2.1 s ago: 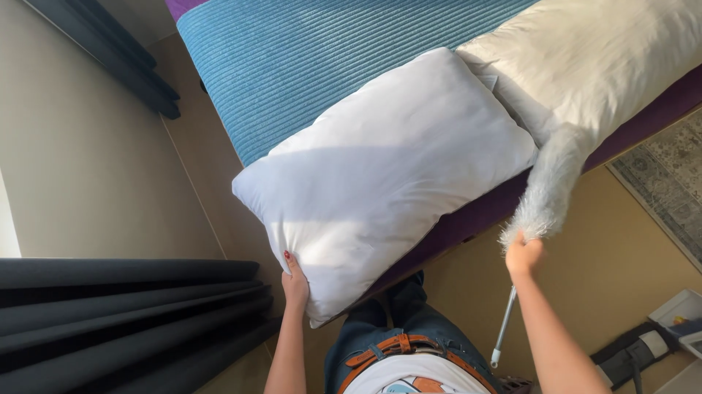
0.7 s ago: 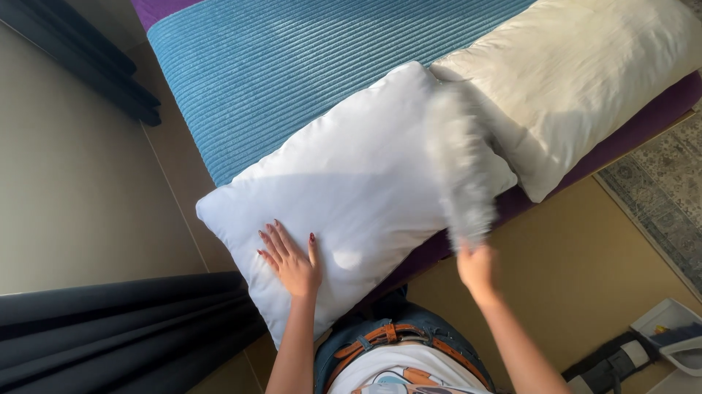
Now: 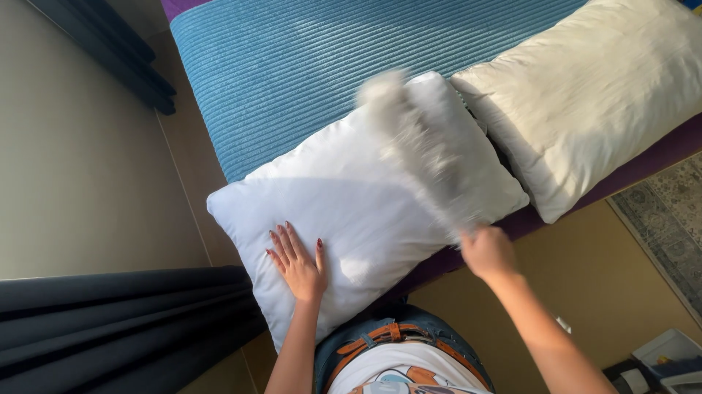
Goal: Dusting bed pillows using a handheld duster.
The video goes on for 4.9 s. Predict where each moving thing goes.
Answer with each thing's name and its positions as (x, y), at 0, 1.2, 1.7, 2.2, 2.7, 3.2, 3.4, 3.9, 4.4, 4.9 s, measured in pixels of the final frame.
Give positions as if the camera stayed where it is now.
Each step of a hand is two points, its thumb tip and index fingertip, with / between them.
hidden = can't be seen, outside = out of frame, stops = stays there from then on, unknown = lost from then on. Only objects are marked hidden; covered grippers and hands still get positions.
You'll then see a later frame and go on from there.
fluffy grey duster: (422, 159) (443, 68) (301, 268) (298, 353) (310, 371) (338, 371) (327, 359) (332, 375) (439, 205) (321, 276)
left hand: (319, 242)/(284, 227) (313, 241)/(286, 224) (253, 308)/(244, 311) (291, 335)/(305, 330) (249, 349)/(269, 346) (249, 348)/(254, 344) (248, 335)/(243, 327) (310, 309)/(294, 300) (285, 323)/(304, 323) (261, 349)/(286, 337)
right hand: (460, 230)/(468, 229) (485, 98)/(472, 79) (383, 271)/(355, 251) (364, 359)/(327, 339) (373, 369)/(342, 356) (395, 367)/(367, 359) (384, 363)/(354, 348) (398, 383)/(366, 370) (448, 275)/(445, 260) (385, 336)/(359, 312)

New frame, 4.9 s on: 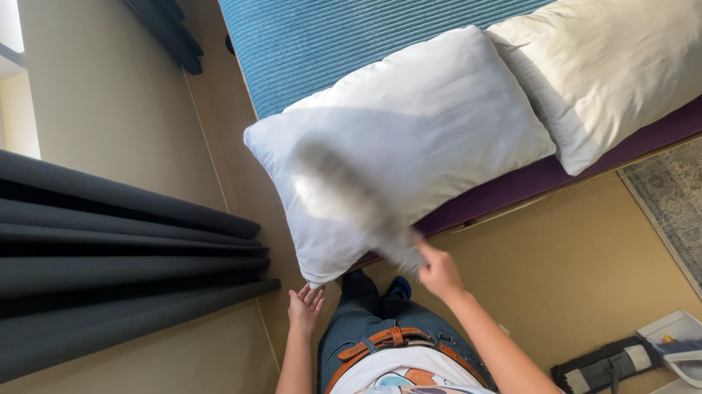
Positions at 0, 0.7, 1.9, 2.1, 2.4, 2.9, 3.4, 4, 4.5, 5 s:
fluffy grey duster: (362, 210) (402, 201) (488, 222) (431, 216) (394, 233) (332, 242) (486, 200) (538, 228) (503, 207) (520, 239)
white pillow: (395, 148) (389, 151) (376, 167) (382, 165) (386, 168) (383, 165) (372, 173) (366, 177) stops
left hand: (288, 289)/(311, 281) (315, 240)/(308, 240) (264, 214)/(288, 209) (272, 214)/(292, 211) (273, 215)/(296, 212) (277, 228)/(294, 229) (274, 232)/(293, 235) (279, 247)/(295, 250) (285, 252)/(293, 252) (288, 258)/(303, 258)
right hand: (420, 270)/(398, 245) (429, 277)/(435, 246) (469, 293)/(483, 280) (430, 294)/(434, 278) (440, 298)/(443, 275) (399, 298)/(402, 283) (457, 267)/(460, 266) (501, 266)/(507, 264) (478, 266)/(484, 257) (499, 281)/(502, 281)

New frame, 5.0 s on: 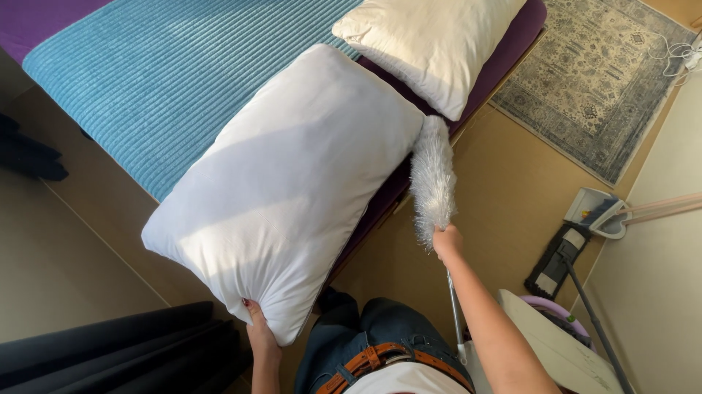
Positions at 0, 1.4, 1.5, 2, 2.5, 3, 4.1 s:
fluffy grey duster: (433, 184) (325, 200) (260, 283) (248, 262) (209, 265) (218, 286) (191, 294)
white pillow: (285, 192) (301, 198) stops
left hand: (248, 299)/(263, 295) (301, 354)/(297, 339) (284, 342)/(282, 333) (243, 337)/(248, 324) (218, 329)/(225, 318) (200, 323)/(209, 317) (185, 323)/(203, 313)
right hand: (436, 224)/(439, 224) (357, 267)/(357, 266) (335, 327)/(310, 306) (306, 317)/(286, 291) (286, 330)/(255, 297) (290, 341)/(258, 316) (252, 322)/(225, 300)

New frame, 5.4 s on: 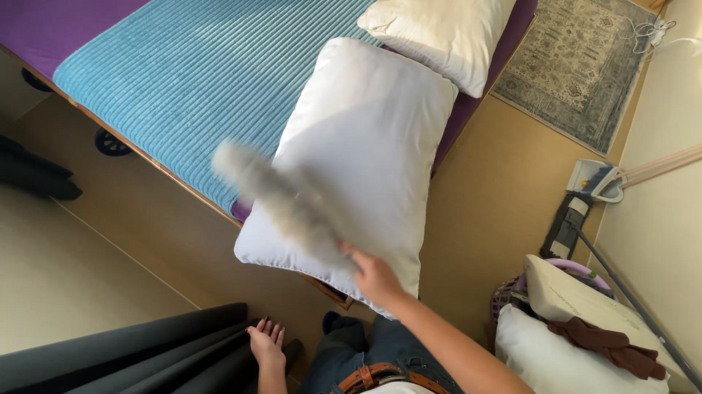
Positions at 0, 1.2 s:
fluffy grey duster: (287, 208) (444, 168)
white pillow: (353, 173) (350, 188)
left hand: (246, 327)/(263, 318) (282, 270)/(293, 270)
right hand: (361, 272)/(339, 240) (432, 211)/(437, 210)

